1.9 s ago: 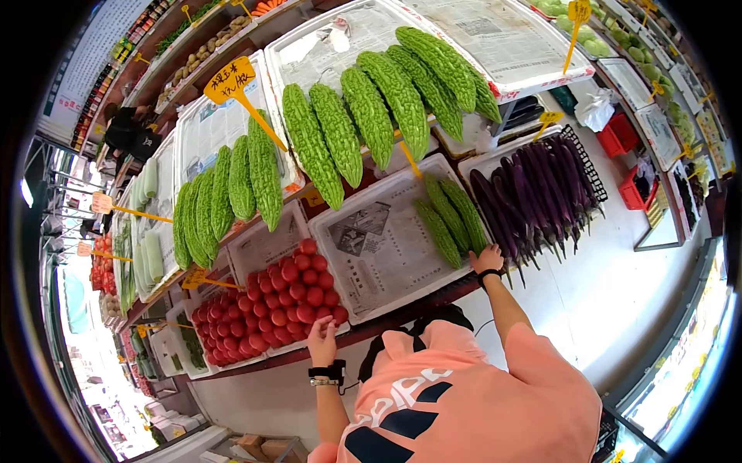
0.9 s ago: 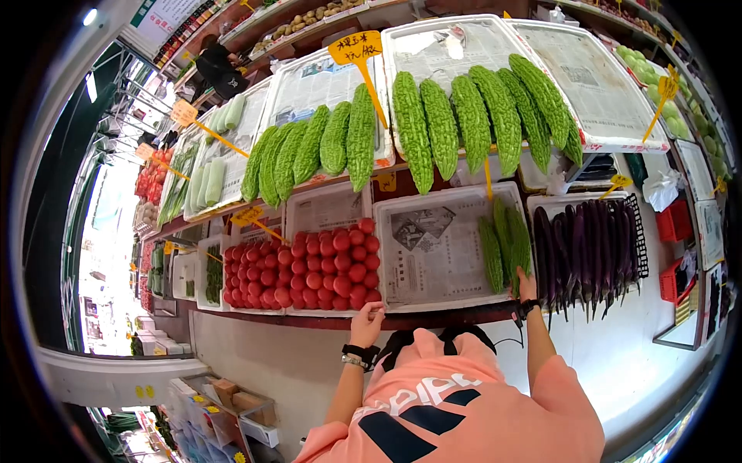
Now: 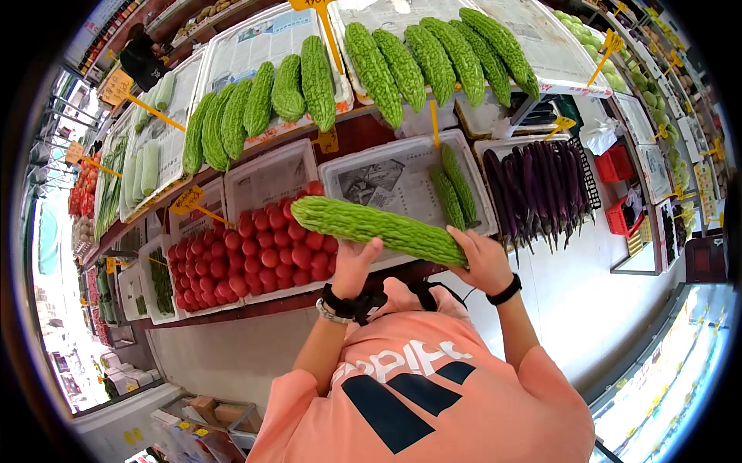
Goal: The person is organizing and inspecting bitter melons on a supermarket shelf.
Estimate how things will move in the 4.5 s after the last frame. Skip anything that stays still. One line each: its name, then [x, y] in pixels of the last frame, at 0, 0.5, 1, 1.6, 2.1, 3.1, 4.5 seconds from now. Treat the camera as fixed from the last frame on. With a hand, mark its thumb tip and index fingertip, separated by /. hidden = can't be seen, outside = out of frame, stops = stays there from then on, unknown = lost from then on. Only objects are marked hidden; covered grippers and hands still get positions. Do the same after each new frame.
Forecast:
large long bitter melon: [380, 228] [332, 268] [344, 278] [355, 270] [368, 280] [356, 272] [448, 221]
left hand: [377, 243]/[369, 219] [319, 311]/[309, 238] [318, 334]/[298, 262] [297, 330]/[272, 274] [287, 338]/[270, 279] [327, 334]/[291, 275] [427, 254]/[441, 216]
right hand: [452, 264]/[453, 227] [435, 244]/[422, 210] [424, 235]/[406, 229] [447, 275]/[432, 205] [472, 262]/[420, 221] [464, 227]/[414, 213] [453, 234]/[436, 237]

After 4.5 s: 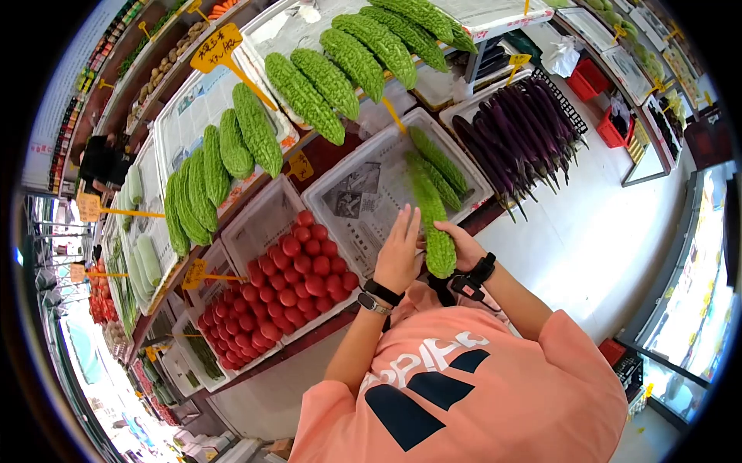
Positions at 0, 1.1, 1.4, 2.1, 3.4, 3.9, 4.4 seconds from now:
large long bitter melon: [430, 211] [453, 150] [449, 147] [455, 156] stops
short plump bitter melon: [427, 174] [427, 174] [427, 174] [429, 171] [465, 137] [379, 17] [385, 16]
left hand: [418, 251]/[417, 212] [415, 274]/[411, 264] [420, 268]/[416, 258] [413, 273]/[407, 264] [382, 272]/[377, 262] [364, 286]/[358, 276] [360, 291]/[354, 282]
right hand: [438, 223]/[423, 231] [463, 166]/[469, 143] [463, 164]/[468, 147] [440, 196]/[449, 176] [516, 181]/[503, 145] [386, 42]/[390, 6] [398, 39]/[398, 11]

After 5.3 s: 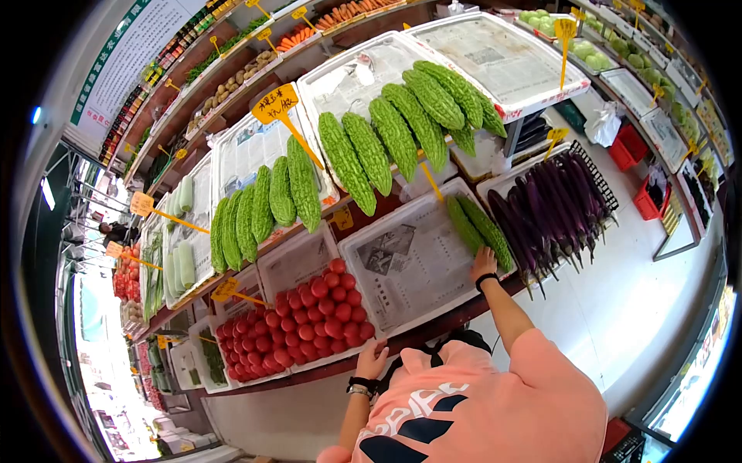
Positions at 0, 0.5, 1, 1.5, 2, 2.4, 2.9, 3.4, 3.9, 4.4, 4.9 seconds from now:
long pale bitter melon: [466, 227] [464, 227] [462, 231] [464, 233] [453, 273] [430, 126] [398, 103] [397, 103] [406, 109] stops
slightly curved bitter melon: [218, 236] [218, 236] [218, 236] [218, 236] [218, 236] [218, 236] [218, 236] [218, 236] [216, 239] [211, 246] [200, 288]
left hand: [387, 349]/[384, 341] [386, 371]/[382, 364] [384, 379]/[380, 371] [380, 361]/[377, 354] [382, 324]/[382, 315] [346, 326]/[346, 316] [270, 328]/[266, 318] [210, 270]/[228, 266] [210, 255]/[225, 259] [198, 267]/[211, 272] [210, 346]/[203, 331]
right hand: [473, 265]/[484, 245] [474, 252]/[482, 239] [468, 257]/[478, 241] [467, 258]/[479, 249] [489, 322]/[484, 298] [424, 168]/[448, 147] [392, 136]/[409, 114] [403, 140]/[402, 111] [411, 205]/[408, 176] unknown

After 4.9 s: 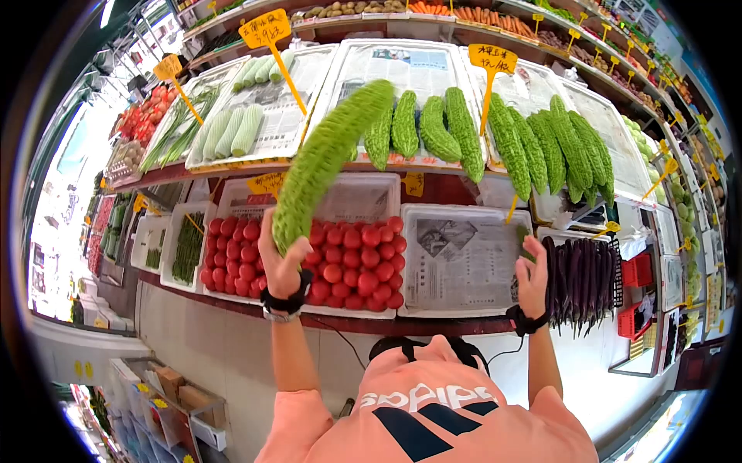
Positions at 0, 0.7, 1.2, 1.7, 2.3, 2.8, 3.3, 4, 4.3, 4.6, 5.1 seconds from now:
slightly curved bitter melon: [321, 156] [484, 319] [509, 264] [514, 256] [517, 263] stops
slender curved bitter melon: [345, 127] [345, 127] [345, 127] [345, 127] [345, 127] [346, 127] [324, 122] [483, 275] [504, 303] [510, 283] [504, 269]
left hand: [305, 238]/[296, 212] [484, 331]/[474, 311] [486, 308]/[475, 292] [465, 332]/[455, 321] [359, 234]/[363, 228] [354, 153]/[339, 125] [306, 143]/[294, 133] [475, 311]/[489, 294] [501, 325]/[523, 311] [504, 325]/[516, 304] [472, 348]/[468, 335]
right hand: [517, 265]/[531, 240] [508, 330]/[508, 305] [514, 280]/[528, 274] [513, 270]/[526, 269] [518, 283]/[529, 276] [502, 330]/[510, 328] [494, 320]/[500, 315] [508, 283]/[485, 278] [512, 298]/[499, 297] [507, 300]/[508, 285] [503, 288]/[506, 278]

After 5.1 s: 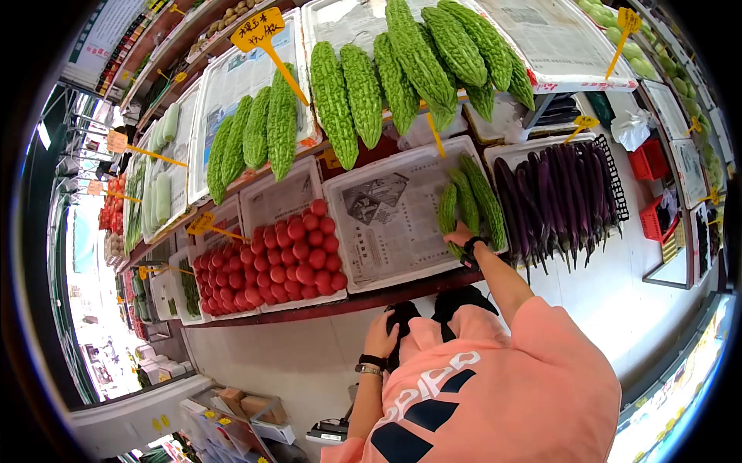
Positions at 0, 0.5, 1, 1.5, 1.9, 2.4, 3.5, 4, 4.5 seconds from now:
slender curved bitter melon: [448, 214] [443, 206] [446, 196] [447, 195] [450, 210] stops
straight tapered bitter melon: [218, 160] [218, 160] [218, 160] [218, 160] [218, 160] [217, 160] [350, 252] [416, 227] [436, 212]
left hand: [398, 325]/[393, 311] [406, 321]/[402, 308] [395, 324]/[389, 311] [358, 318]/[353, 306] [272, 276]/[270, 266] [209, 176]/[203, 175] [330, 308]/[336, 276] [371, 302]/[366, 282] [351, 332]/[346, 322]
right hand: [446, 239]/[454, 223] [449, 237]/[457, 211] [455, 222]/[458, 201] [458, 228]/[461, 205] [512, 187]/[523, 174] [479, 270]/[491, 252] [343, 289]/[343, 259] [415, 247]/[431, 222] [430, 226]/[444, 210]

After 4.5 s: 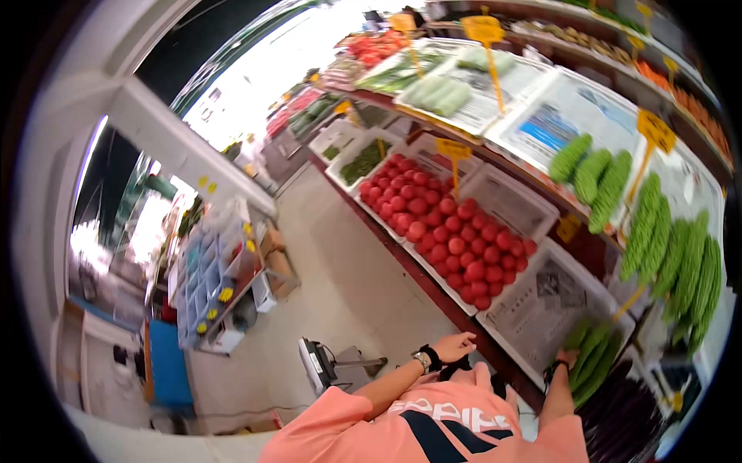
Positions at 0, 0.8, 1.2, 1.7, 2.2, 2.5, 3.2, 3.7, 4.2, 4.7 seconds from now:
small slim bitter melon: [569, 157] [569, 157] [569, 157] [572, 158] [575, 154] [566, 146] [522, 309] [566, 336] stops
left hand: [474, 348]/[474, 337] [483, 329]/[485, 321] [529, 196]/[532, 199] [562, 160]/[563, 183] [567, 150]/[573, 174] [552, 164]/[564, 180] [497, 356]/[513, 325] [549, 361]/[545, 338] [551, 359]/[549, 333] [565, 313]/[565, 300]
right hand: [563, 345]/[578, 348] [565, 362]/[573, 365] [560, 408]/[562, 412] [538, 420]/[539, 423] [529, 419]/[530, 422] [525, 418]/[526, 421] [533, 416]/[536, 417] [516, 461]/[516, 462] outside [648, 389]/[653, 382]

